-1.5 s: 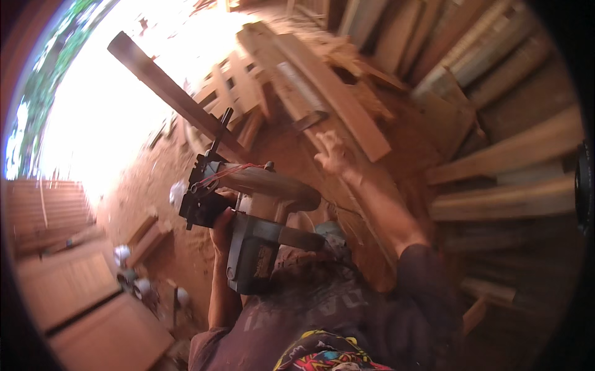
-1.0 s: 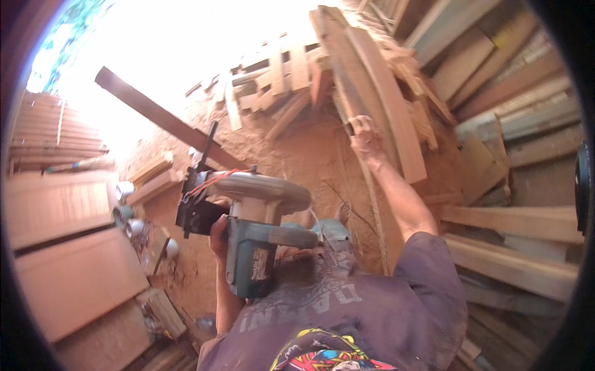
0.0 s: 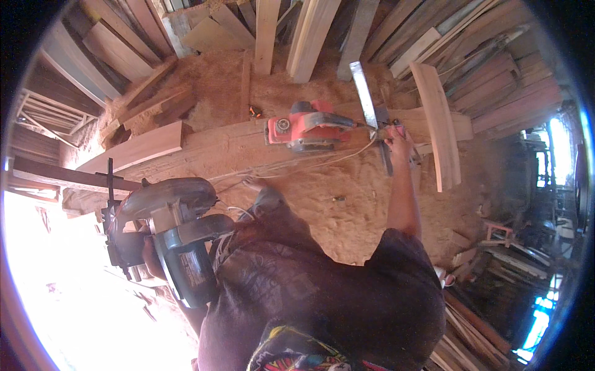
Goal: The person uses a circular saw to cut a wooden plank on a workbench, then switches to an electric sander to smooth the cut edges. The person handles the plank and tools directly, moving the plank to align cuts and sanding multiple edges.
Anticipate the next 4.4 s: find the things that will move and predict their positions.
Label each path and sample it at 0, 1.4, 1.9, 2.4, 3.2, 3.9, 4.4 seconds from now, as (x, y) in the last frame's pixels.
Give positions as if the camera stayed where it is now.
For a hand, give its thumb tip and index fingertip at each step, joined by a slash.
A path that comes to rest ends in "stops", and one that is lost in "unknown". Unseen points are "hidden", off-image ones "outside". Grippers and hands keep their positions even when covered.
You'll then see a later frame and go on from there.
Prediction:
blue circular saw with wooden guide fence: (169, 232) (201, 127) (227, 111) (218, 110) (206, 134) (211, 147) (212, 152)
wide reddish wooden plank: (135, 150) (135, 150) (135, 157) (134, 153) (132, 150) (141, 117) (141, 117)
metal try square: (369, 107) hidden hidden hidden (345, 90) stops
left hand: (143, 246)/(150, 224) (151, 184)/(151, 185) (146, 139)/(121, 168) (144, 137)/(118, 164) (125, 138)/(116, 165) (177, 178)/(165, 174) (186, 169)/(156, 172)
right hand: (392, 126)/(396, 126) (218, 143)/(217, 132) (238, 124)/(243, 118) (229, 119)/(234, 113) (217, 153)/(215, 142) (221, 181)/(213, 168) (221, 176)/(215, 163)

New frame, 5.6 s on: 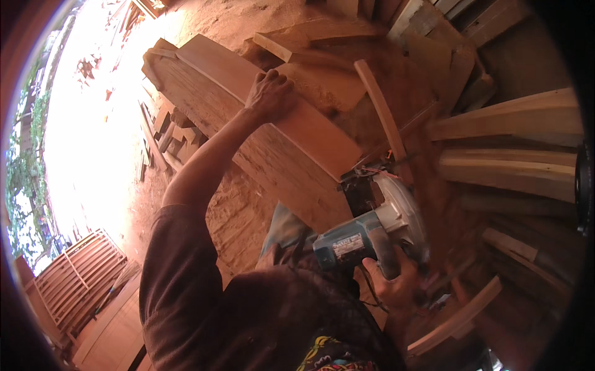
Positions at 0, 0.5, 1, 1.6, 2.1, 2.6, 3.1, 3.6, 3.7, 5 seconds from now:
blue circular saw with wooden guide fence: (377, 227) (383, 227) (379, 233) (380, 234) (378, 237) (378, 235) (376, 230) (367, 222) (366, 222) (351, 214)
wide reddish wooden plank: (274, 102) (275, 103) (279, 110) (279, 111) (275, 113) (274, 110) (290, 110) (286, 112) (287, 113) (265, 101)
left hand: (293, 97)/(287, 87) (295, 94)/(286, 82) (287, 90)/(282, 85) (284, 92)/(279, 84) (269, 140)/(287, 91) (264, 135)/(293, 92) (277, 136)/(296, 82) (274, 134)/(282, 86) (273, 134)/(280, 87) (313, 179)/(299, 158)
right hand: (366, 260)/(376, 252) (376, 258)/(387, 247) (366, 272)/(379, 260) (367, 271)/(377, 262) (363, 268)/(376, 261) (366, 268)/(379, 261) (361, 270)/(372, 255) (360, 278)/(364, 251) (361, 278)/(363, 252) (346, 261)/(354, 246)

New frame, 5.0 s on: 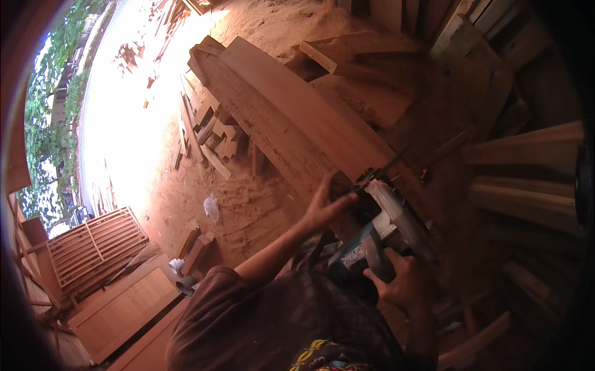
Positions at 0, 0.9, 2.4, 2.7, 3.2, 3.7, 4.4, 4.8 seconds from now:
blue circular saw with wooden guide fence: (379, 230) (381, 229) (374, 222) (372, 219) (370, 214) (366, 210) (361, 203) (353, 195)
left hand: (349, 192)/(337, 170) (359, 197)/(349, 185) (354, 191)/(343, 182) (352, 190)/(342, 180) (349, 186)/(338, 175) (346, 182)/(336, 172) (341, 175)/(331, 165) (336, 170)/(327, 160)
right hand: (368, 273)/(377, 260) (367, 269)/(378, 257) (365, 263)/(374, 253) (363, 260)/(371, 250) (358, 255)/(369, 247) (355, 250)/(365, 242) (347, 242)/(359, 233) (340, 232)/(351, 224)

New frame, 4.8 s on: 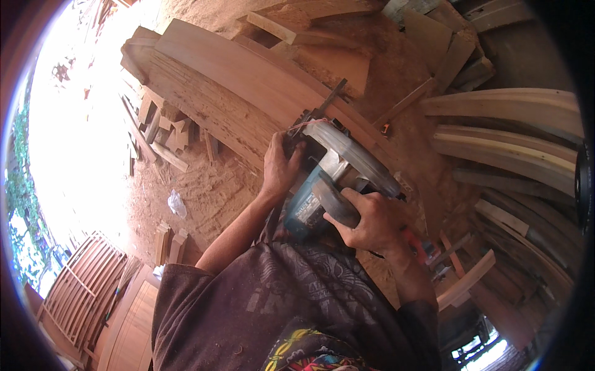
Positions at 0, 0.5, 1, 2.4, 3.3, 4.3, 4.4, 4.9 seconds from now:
blue circular saw with wooden guide fence: (330, 171) (323, 165) (315, 159) (295, 142) (279, 131) (273, 126) (271, 125) (265, 120)
left hand: (303, 145)/(290, 136) (296, 140)/(283, 132) (290, 135)/(276, 127) (272, 121)/(260, 113) (260, 112)/(250, 104) (256, 110)/(246, 102) (255, 109)/(244, 100) (251, 106)/(241, 99)
right hand: (328, 216)/(338, 204) (319, 209)/(331, 199) (311, 202)/(322, 191) (284, 178)/(297, 169) (271, 160)/(280, 151) (266, 154)/(276, 146) (265, 153)/(275, 145) (255, 147)/(265, 140)

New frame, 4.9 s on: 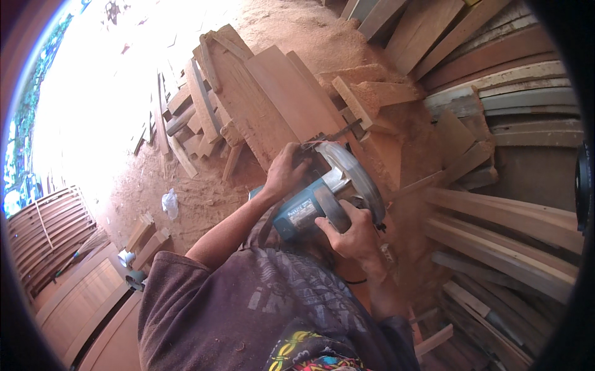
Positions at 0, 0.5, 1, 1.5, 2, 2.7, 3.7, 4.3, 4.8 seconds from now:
blue circular saw with wooden guide fence: (325, 187) (321, 181) (316, 176) (310, 170) (304, 164) (298, 157) (290, 149) (287, 145) (284, 141)
left hand: (308, 161)/(298, 148) (304, 156)/(294, 144) (300, 152)/(290, 140) (295, 148)/(287, 137) (290, 144)/(281, 133) (284, 139)/(277, 128) (278, 133)/(271, 123) (275, 129)/(269, 120) (273, 127)/(267, 117)
right hand: (321, 218)/(330, 213) (314, 212)/(324, 206) (308, 205)/(318, 200) (301, 198)/(312, 194) (295, 190)/(306, 186) (288, 179)/(298, 178) (280, 168)/(288, 165) (275, 163)/(286, 162) (272, 158)/(282, 158)

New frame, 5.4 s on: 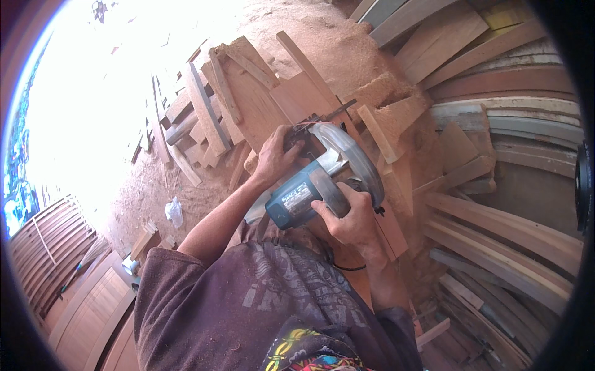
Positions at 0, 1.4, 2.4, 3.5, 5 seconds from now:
blue circular saw with wooden guide fence: (321, 170) (309, 156) (306, 148) (302, 141) (279, 121)
left hand: (301, 144)/(291, 131) (290, 132)/(280, 118) (284, 122)/(273, 110) (280, 114)/(270, 101) (239, 95)/(241, 82)
right hand: (316, 201)/(326, 200) (303, 185)/(312, 183) (296, 178)/(305, 172) (289, 173)/(300, 163) (265, 165)/(272, 156)

